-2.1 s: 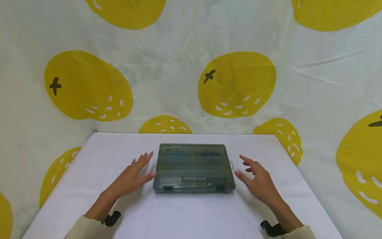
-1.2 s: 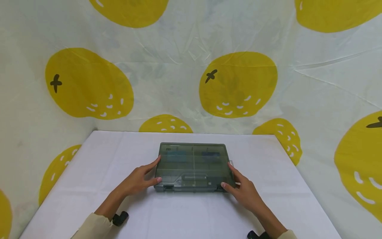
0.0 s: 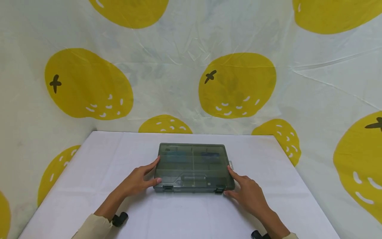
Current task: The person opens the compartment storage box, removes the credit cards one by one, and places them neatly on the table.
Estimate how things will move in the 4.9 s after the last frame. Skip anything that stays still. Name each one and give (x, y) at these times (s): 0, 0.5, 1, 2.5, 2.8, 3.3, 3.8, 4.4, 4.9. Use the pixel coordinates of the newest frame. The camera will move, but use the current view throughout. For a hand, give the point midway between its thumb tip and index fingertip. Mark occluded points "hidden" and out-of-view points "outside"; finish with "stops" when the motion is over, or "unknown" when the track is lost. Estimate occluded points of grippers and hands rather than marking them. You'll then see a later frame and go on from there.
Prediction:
right hand: (231, 182) (220, 179) (184, 178) (173, 175) (173, 175) (173, 179) (173, 181) (199, 184) (210, 184)

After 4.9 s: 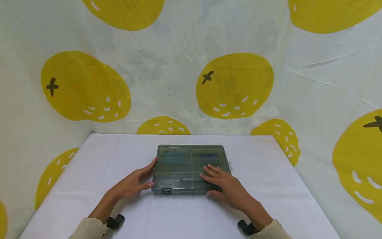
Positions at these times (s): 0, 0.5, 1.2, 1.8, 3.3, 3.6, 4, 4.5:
translucent gray storage box lid: (192, 167) (191, 160) (190, 147) (192, 137) (192, 125) stops
right hand: (208, 186) (212, 176) (228, 152) (238, 131) (230, 122) (228, 124) (226, 127) (224, 131)

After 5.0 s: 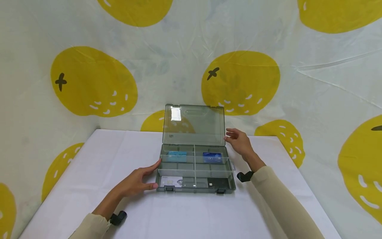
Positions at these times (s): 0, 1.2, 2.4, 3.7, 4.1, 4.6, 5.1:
dark blue credit card: (213, 157) (212, 158) (204, 156) (208, 148) (221, 144) (234, 141) (238, 145)
right hand: (230, 134) (209, 146) (212, 144) (220, 143) (233, 140) (246, 139) (250, 143)

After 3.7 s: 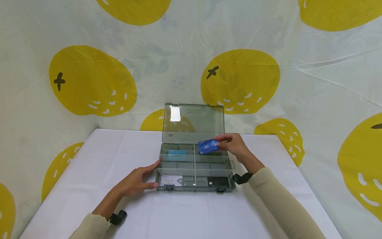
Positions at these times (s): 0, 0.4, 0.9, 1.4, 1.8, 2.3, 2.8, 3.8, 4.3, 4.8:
dark blue credit card: (208, 147) (220, 143) (233, 140) (238, 144) (238, 146) stops
right hand: (220, 142) (233, 139) (246, 137) (250, 141) (251, 144) (248, 143) (220, 138) (180, 144) (175, 144) (173, 144)

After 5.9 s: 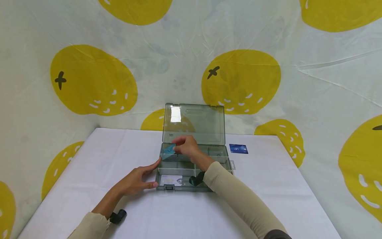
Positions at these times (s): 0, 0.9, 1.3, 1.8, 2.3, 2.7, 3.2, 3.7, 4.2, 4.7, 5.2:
light blue credit card: (169, 151) (177, 144) (186, 141) (204, 140) (222, 142) (235, 146) (241, 152) (242, 157) stops
right hand: (176, 147) (187, 142) (198, 139) (216, 138) (235, 141) (247, 145) (254, 150) (254, 154) (254, 156) (252, 152) (235, 159)

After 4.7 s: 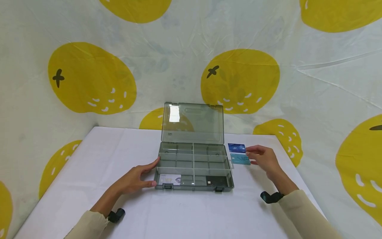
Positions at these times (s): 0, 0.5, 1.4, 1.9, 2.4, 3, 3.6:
black credit card: (217, 181) (217, 181) (215, 181) (205, 180) (205, 180) (205, 178) (205, 177)
right hand: (251, 151) (234, 158) (213, 171) (211, 170) (213, 169) (215, 167) (210, 174)

